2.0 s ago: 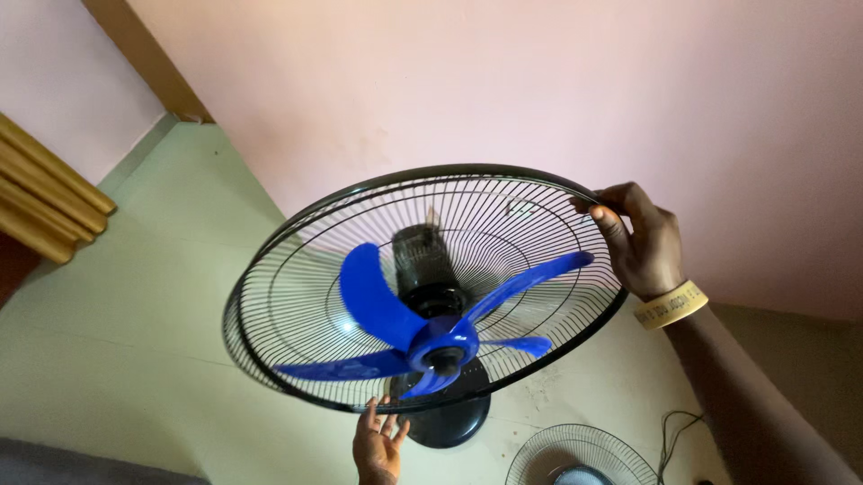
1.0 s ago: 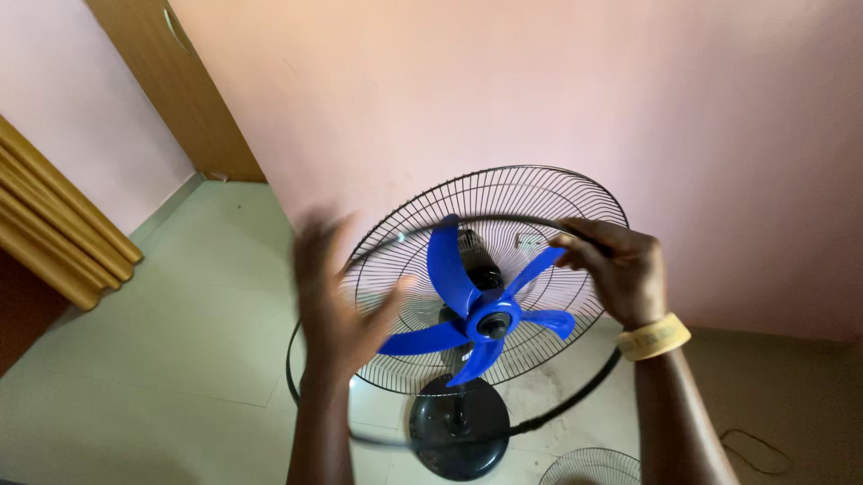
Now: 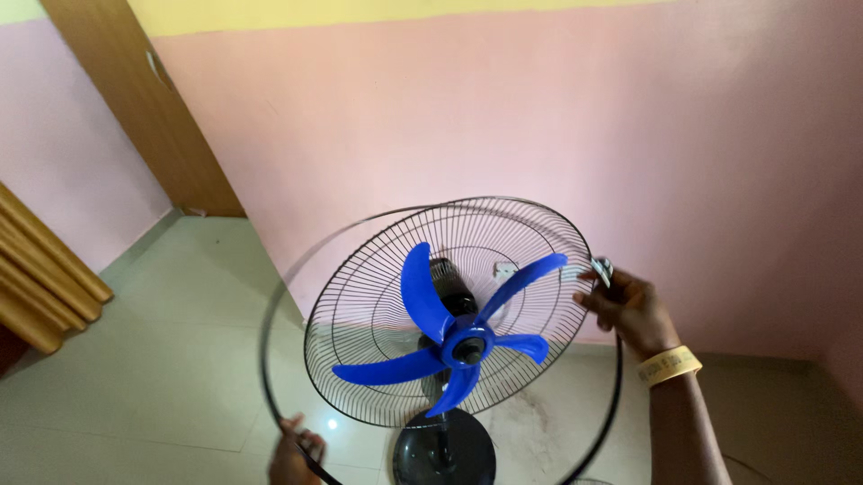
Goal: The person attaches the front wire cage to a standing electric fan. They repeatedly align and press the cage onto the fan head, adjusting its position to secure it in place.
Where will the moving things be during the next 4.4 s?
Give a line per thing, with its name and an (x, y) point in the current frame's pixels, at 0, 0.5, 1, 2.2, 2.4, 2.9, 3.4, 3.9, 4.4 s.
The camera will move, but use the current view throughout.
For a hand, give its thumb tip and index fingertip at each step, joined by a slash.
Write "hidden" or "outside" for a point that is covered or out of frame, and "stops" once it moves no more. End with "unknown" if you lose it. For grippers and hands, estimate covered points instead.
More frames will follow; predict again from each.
black plastic fan guard rim ring: (442, 353) (439, 345) (478, 328) (461, 329) (448, 335) (484, 334) (468, 335) (462, 315) (459, 336)
left hand: (282, 416)/(299, 414) (309, 420)/(298, 431) (321, 341)/(297, 340) (432, 194)/(434, 179) (431, 193)/(434, 181) (436, 206)/(438, 190) (441, 219)/(440, 198) (464, 217)/(457, 193) (462, 215)/(451, 204)
right hand: (577, 297)/(579, 284) (548, 218)/(541, 215) (507, 215)/(500, 197) (457, 200)/(443, 182) (454, 198)/(442, 185) (459, 209)/(442, 195) (464, 214)/(448, 195) (464, 214)/(460, 196) (508, 214)/(505, 197)

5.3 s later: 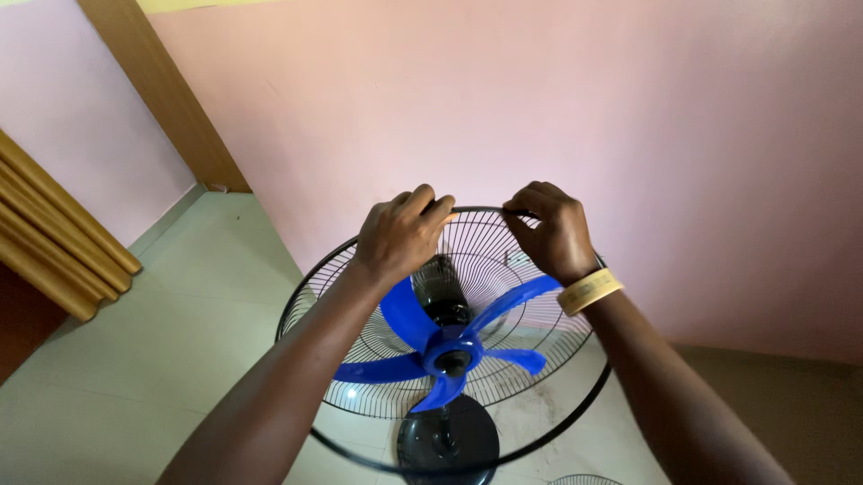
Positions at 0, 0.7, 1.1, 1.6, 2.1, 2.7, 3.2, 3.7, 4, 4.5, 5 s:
black plastic fan guard rim ring: (448, 339) (447, 331) (442, 316) (437, 326) (433, 315) (429, 306) (434, 295) (428, 291) (431, 281) (441, 276) (452, 277)
left hand: (451, 218)/(445, 205) (456, 219)/(449, 210) (459, 216)/(453, 205) (450, 212)/(449, 201) (446, 214)/(447, 201) (451, 210)/(451, 202) (455, 205)/(451, 197) (460, 209)/(456, 202) (449, 211)/(451, 205) (442, 198)/(436, 205) (453, 199)/(443, 205)
right hand: (504, 214)/(508, 207) (496, 223)/(501, 220) (494, 219)/(506, 212) (546, 222)/(543, 211) (576, 237)/(569, 229) (598, 268)/(570, 269) (599, 319)/(577, 305) (558, 378)/(526, 364) (560, 377)/(539, 368) (514, 403)/(507, 389) (505, 408)/(503, 406)

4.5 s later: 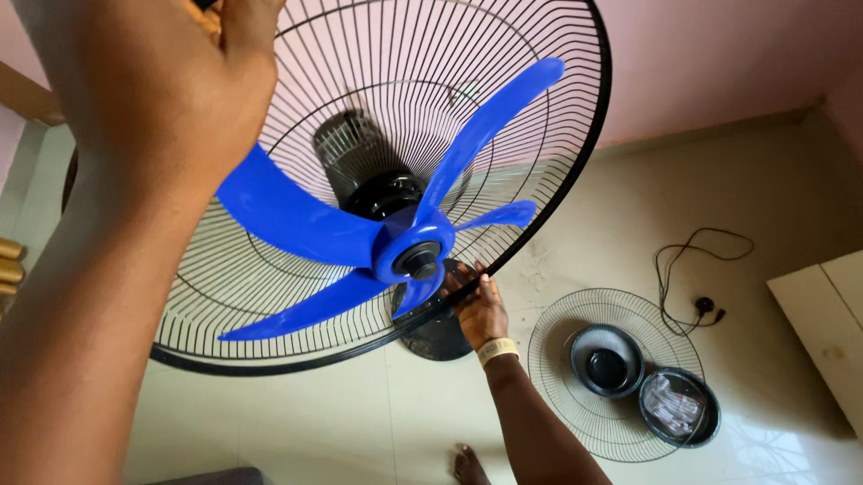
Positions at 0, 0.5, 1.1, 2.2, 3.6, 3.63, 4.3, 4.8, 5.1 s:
black plastic fan guard rim ring: (337, 162) (355, 159) (397, 198) (409, 237) (361, 268) (362, 270) (383, 208) (392, 199) (391, 195)
left hand: outside/(216, 21) outside/(221, 15) (263, 9)/outside (350, 374)/(357, 368) (77, 212)/(55, 197) (79, 214)/(55, 198) (149, 281)/(140, 264) (191, 336)/(243, 306) (197, 331)/(242, 303)
right hand: (487, 277)/(476, 264) (478, 284)/(475, 281) (531, 291)/(512, 288) (337, 23)/(339, 5) (231, 66)/(218, 30) (239, 61)/(217, 28) (279, 19)/(279, 3) (298, 29)/(332, 8) (289, 42)/(316, 13)

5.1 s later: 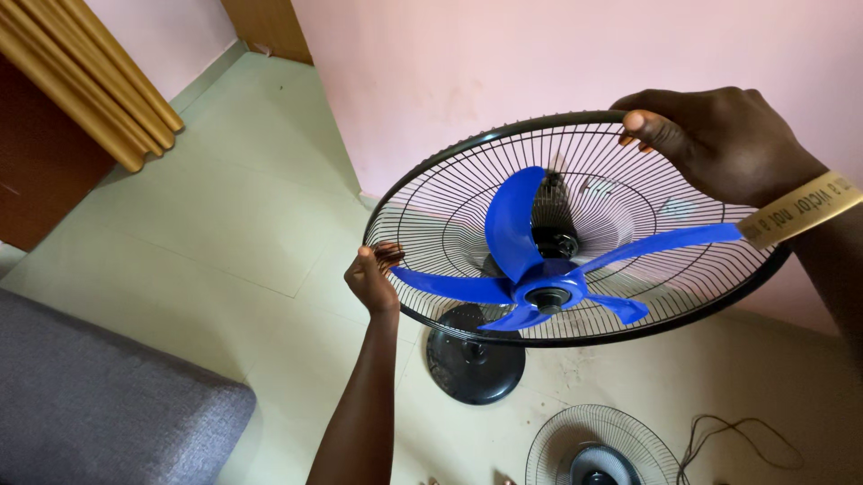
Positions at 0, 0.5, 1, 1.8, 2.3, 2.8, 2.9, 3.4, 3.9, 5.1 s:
black plastic fan guard rim ring: (576, 230) (553, 225) (538, 229) (573, 205) (561, 232) (531, 224) (538, 221) (560, 217) (560, 217) (534, 208)
left hand: (362, 247)/(387, 246) (461, 341)/(460, 336) (487, 362)/(507, 319) (427, 286)/(402, 270) (636, 116)/(566, 137) (616, 104)/(571, 108) (613, 101)/(571, 107) (598, 106)/(577, 95) (593, 121)/(600, 97) (602, 104)/(612, 86)
right hand: (627, 129)/(624, 114) (638, 113)/(616, 102) (644, 110)/(620, 106) (641, 109)/(600, 117) (630, 119)/(625, 104) (740, 178)/(693, 189) (733, 181)/(697, 190) (725, 187)/(727, 189) (723, 192)/(735, 185) (668, 298)/(631, 281)

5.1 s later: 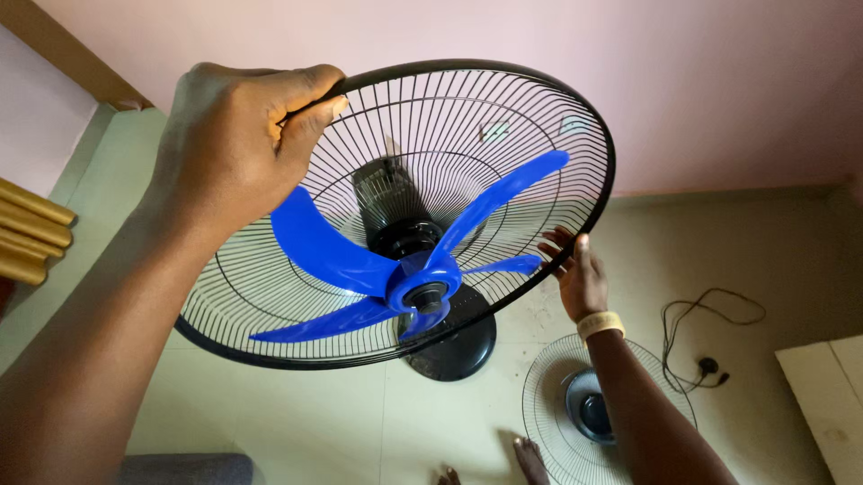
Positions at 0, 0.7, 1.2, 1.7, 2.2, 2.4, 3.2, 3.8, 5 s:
black plastic fan guard rim ring: (391, 214) (403, 209) (428, 192) (430, 208) (429, 205) (428, 205) (431, 218) (486, 251) (316, 410)
left hand: (335, 107)/(339, 80) (346, 122)/(334, 121) unknown
right hand: (590, 235)/(555, 228) (520, 308)/(487, 303) (467, 331)/(427, 312) (475, 335)/(436, 321) (471, 335)/(438, 324) (481, 330)/(445, 320) (461, 337)/(445, 336) (555, 340)/(541, 335) (347, 212)/(290, 151)

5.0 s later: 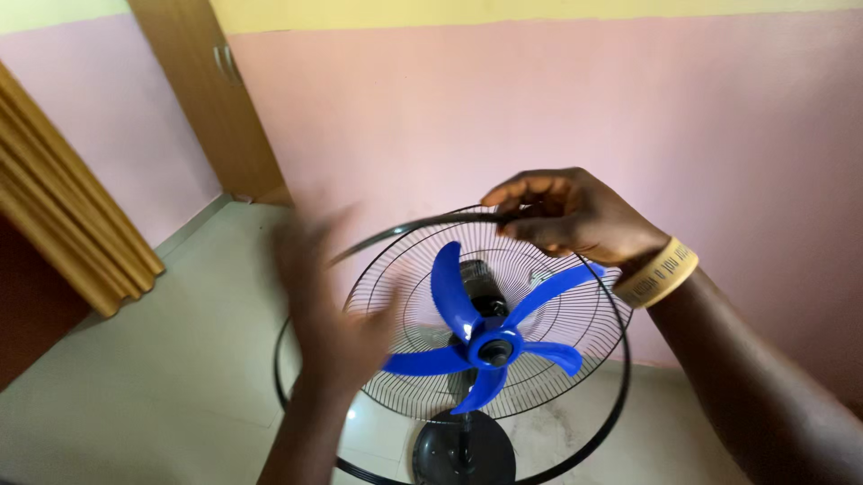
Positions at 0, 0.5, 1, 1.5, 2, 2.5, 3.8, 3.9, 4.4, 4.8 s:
black plastic fan guard rim ring: (453, 353) (517, 338) (544, 344) (507, 345) (480, 324) (491, 337) (488, 320) (488, 325) (482, 325) (474, 331)
left hand: (400, 283)/(345, 234) (440, 207)/(439, 207) (450, 203)/(445, 222) (438, 217)/(432, 220) (437, 227)/(430, 217) (429, 240)/(423, 228) (326, 355)/(322, 350) (325, 365)/(323, 359) (330, 383)/(336, 381) (329, 386)/(335, 385)
right hand: (511, 238)/(490, 208) (544, 196)/(532, 184) (555, 185)/(540, 179) (511, 200)/(501, 192) (512, 214)/(502, 206) (521, 224)/(507, 213) (578, 243)/(568, 227) (579, 245)/(569, 229) (615, 250)/(590, 250) (646, 282)/(634, 288)

